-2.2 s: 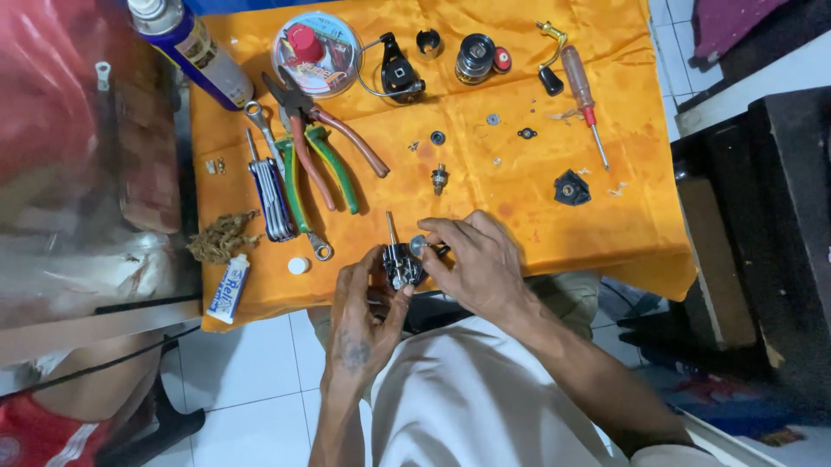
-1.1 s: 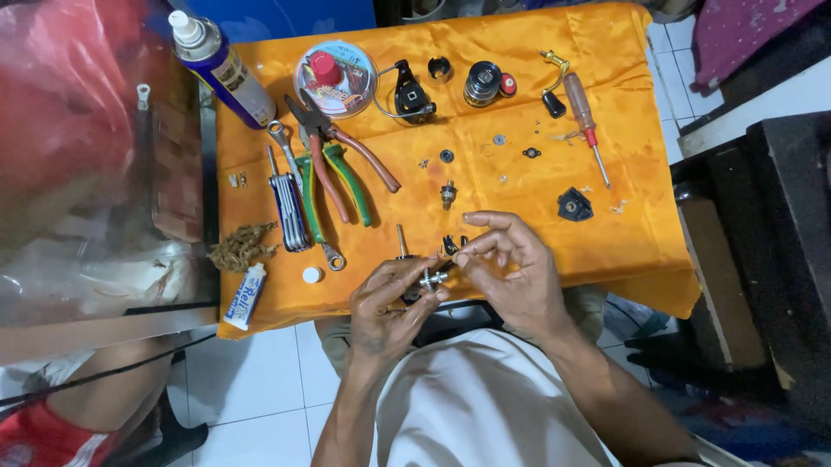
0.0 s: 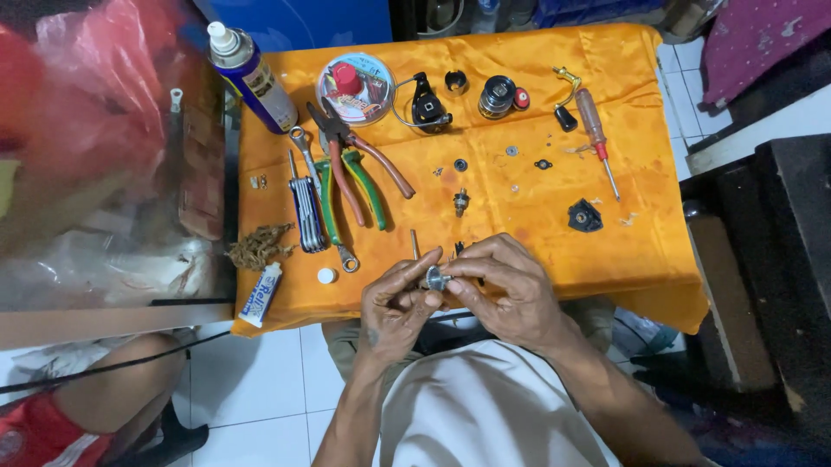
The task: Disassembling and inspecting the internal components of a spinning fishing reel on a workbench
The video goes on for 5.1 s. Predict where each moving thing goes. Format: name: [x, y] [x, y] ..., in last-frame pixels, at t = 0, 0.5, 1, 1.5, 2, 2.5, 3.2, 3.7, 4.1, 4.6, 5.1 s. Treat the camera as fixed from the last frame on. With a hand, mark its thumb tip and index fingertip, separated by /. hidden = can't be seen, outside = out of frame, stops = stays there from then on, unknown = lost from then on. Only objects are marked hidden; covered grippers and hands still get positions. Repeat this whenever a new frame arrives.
silver drive gear: [435, 278] [435, 281] [433, 276] [436, 276] [437, 272] [423, 272] [429, 272] [422, 281] [409, 284] [398, 290] [339, 310]
left hand: [436, 294]/[431, 256] [424, 288]/[434, 258] [426, 289]/[429, 257] [428, 283]/[436, 253] [434, 285]/[433, 252] [411, 279]/[428, 252] [424, 283]/[429, 252] [436, 292]/[417, 262] [424, 294]/[399, 266] [402, 296]/[390, 267] [357, 321]/[339, 299]
right hand: [451, 280]/[441, 270] [449, 292]/[444, 265] [451, 285]/[442, 273] [451, 292]/[441, 292] [448, 286]/[444, 284] [506, 237]/[524, 247] [437, 294]/[433, 271] [439, 277]/[426, 262] [414, 287]/[409, 271] [410, 286]/[400, 274] [359, 313]/[348, 302]

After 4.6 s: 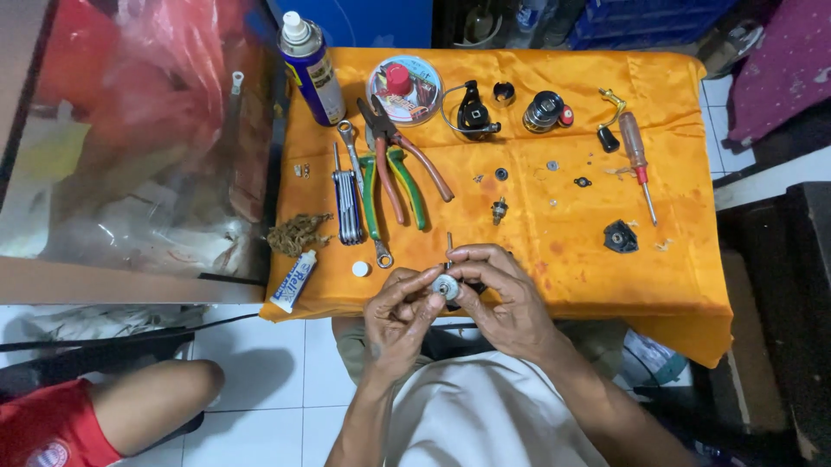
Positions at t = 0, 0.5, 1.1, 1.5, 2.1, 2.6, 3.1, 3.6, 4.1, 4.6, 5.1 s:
silver drive gear: [444, 288] [387, 301] [399, 297] [502, 250] [555, 247] [547, 236] [567, 237] [567, 237] [567, 237] [560, 234] [549, 258]
blue and white grease tube: [293, 282] [293, 282] [293, 282] [293, 282] [296, 278] [392, 279] [503, 272] [513, 269] [424, 254] [311, 247] [309, 261]
left hand: [443, 295]/[434, 265] [397, 315]/[381, 291] [385, 297]/[400, 291] [337, 278]/[325, 265] [313, 272]/[264, 251] [412, 282]/[399, 260] [534, 297]/[493, 268] [522, 260]/[502, 265] [463, 291]/[418, 251] [329, 243]/[296, 239] [445, 291]/[444, 270]
right hand: [455, 285]/[445, 273] [405, 306]/[394, 295] [406, 304]/[393, 290] [509, 261]/[503, 247] [561, 258]/[556, 242] [552, 246]/[545, 230] [541, 309]/[541, 256] [536, 316]/[524, 259] [541, 300]/[549, 250] [554, 244]/[568, 208] [548, 274]/[572, 230]

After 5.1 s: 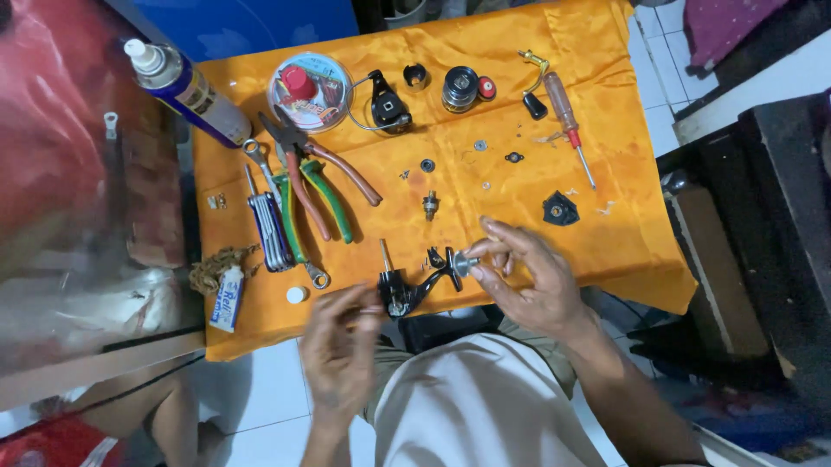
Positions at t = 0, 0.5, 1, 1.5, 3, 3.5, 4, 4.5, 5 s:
silver drive gear: [461, 263] [451, 287] [441, 291] [444, 296] [454, 295] [452, 300] [446, 301] [433, 301] [316, 319]
left hand: [370, 311]/[367, 288] [449, 307]/[437, 273] [427, 290]/[439, 265] [429, 300]/[438, 267] [458, 312]/[433, 290] [462, 314]/[435, 306] [434, 314]/[417, 285] [439, 319]/[420, 284] [322, 336]/[304, 307]
right hand: [476, 272]/[487, 224] [468, 308]/[451, 285] [473, 343]/[441, 318] [487, 356]/[467, 300] [479, 353]/[472, 292] [469, 328]/[465, 291] [460, 303]/[460, 293] [455, 325]/[449, 311] [388, 311]/[374, 280]

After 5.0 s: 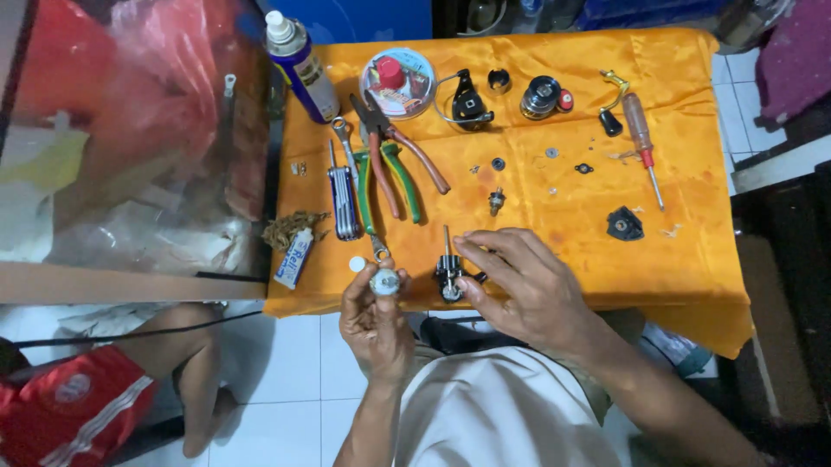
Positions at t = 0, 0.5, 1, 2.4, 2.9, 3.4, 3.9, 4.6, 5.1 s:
silver drive gear: [384, 282] [421, 282] [546, 223] [556, 221] [556, 221] [556, 221] [556, 221] [552, 221] [553, 258]
blue and white grease tube: [293, 258] [293, 258] [293, 258] [298, 268] [487, 282] [491, 285] [466, 284] [299, 249] [308, 259]
left hand: [386, 299]/[372, 270] [429, 300]/[410, 273] [316, 255]/[297, 234] [311, 266]/[285, 262] [506, 284]/[485, 276] [501, 277]/[488, 276] [477, 274]/[464, 270] [306, 259]/[290, 246] [462, 302]/[463, 262]
right hand: [463, 278]/[455, 247] [428, 287]/[419, 272] [553, 233]/[548, 221] [566, 253]/[574, 222] [522, 319]/[517, 268] [526, 320]/[520, 265] [513, 324]/[497, 293] [551, 222]/[561, 186] [560, 274]/[598, 221]

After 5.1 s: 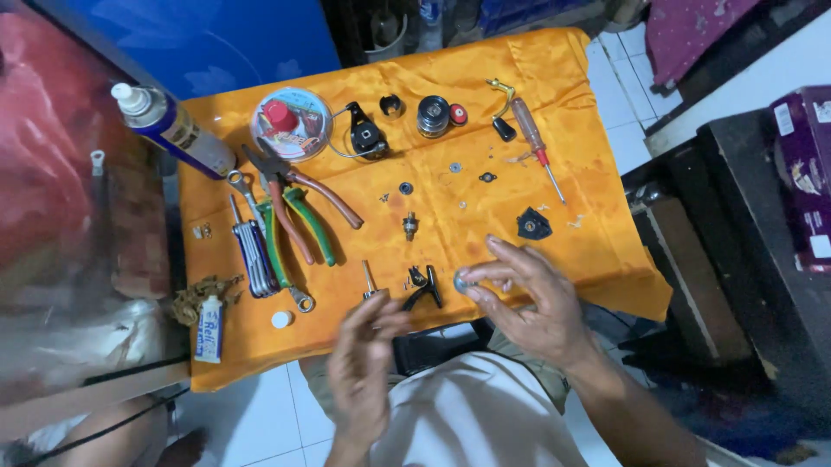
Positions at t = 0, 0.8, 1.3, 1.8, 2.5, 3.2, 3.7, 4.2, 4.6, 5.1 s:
silver drive gear: [462, 280] [455, 309] [460, 317] [460, 317] [453, 313] [457, 317] [453, 322] [454, 302] [468, 240] [472, 238]
left hand: [380, 345]/[380, 299] [442, 320]/[460, 288] [442, 324]/[455, 297] [444, 324]/[460, 295] [441, 328]/[458, 295] [455, 337]/[453, 294] [453, 340]/[457, 301] [458, 321]/[452, 284] [261, 335]/[230, 314] [225, 303]/[162, 300]
right hand: [472, 294]/[491, 241] [475, 363]/[470, 296] [481, 379]/[462, 306] [484, 369]/[465, 302] [502, 378]/[489, 316] [470, 332]/[468, 304] [467, 331]/[475, 318] [468, 320]/[462, 298] [473, 239]/[465, 237] [490, 251]/[484, 225]

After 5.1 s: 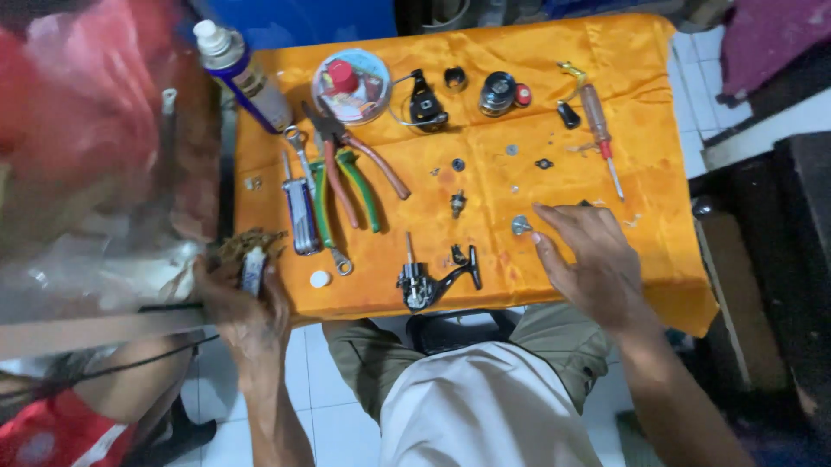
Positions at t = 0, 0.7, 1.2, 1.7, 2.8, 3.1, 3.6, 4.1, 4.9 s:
silver drive gear: [521, 226] [521, 226] [521, 226] [521, 226] [521, 226] [521, 226] [521, 226] [518, 223] [510, 290]
blue and white grease tube: [253, 272] [250, 297] [447, 284] [447, 284] [434, 281] [426, 275] [271, 277] [263, 274] [273, 290]
left hand: [265, 258]/[207, 247] [242, 291]/[222, 287] [458, 323]/[402, 233] [454, 306]/[420, 236] [448, 298]/[415, 233] [432, 284]/[399, 224] [292, 279]/[200, 252] [272, 279]/[160, 285] [486, 295]/[510, 273]
right hand: [537, 238]/[535, 209] [550, 254]/[558, 223] [474, 312]/[453, 266] [471, 313]/[452, 270] [460, 303]/[438, 268] [460, 300]/[434, 274] [523, 239]/[535, 197] [519, 231]/[535, 191] [510, 309]/[550, 256]

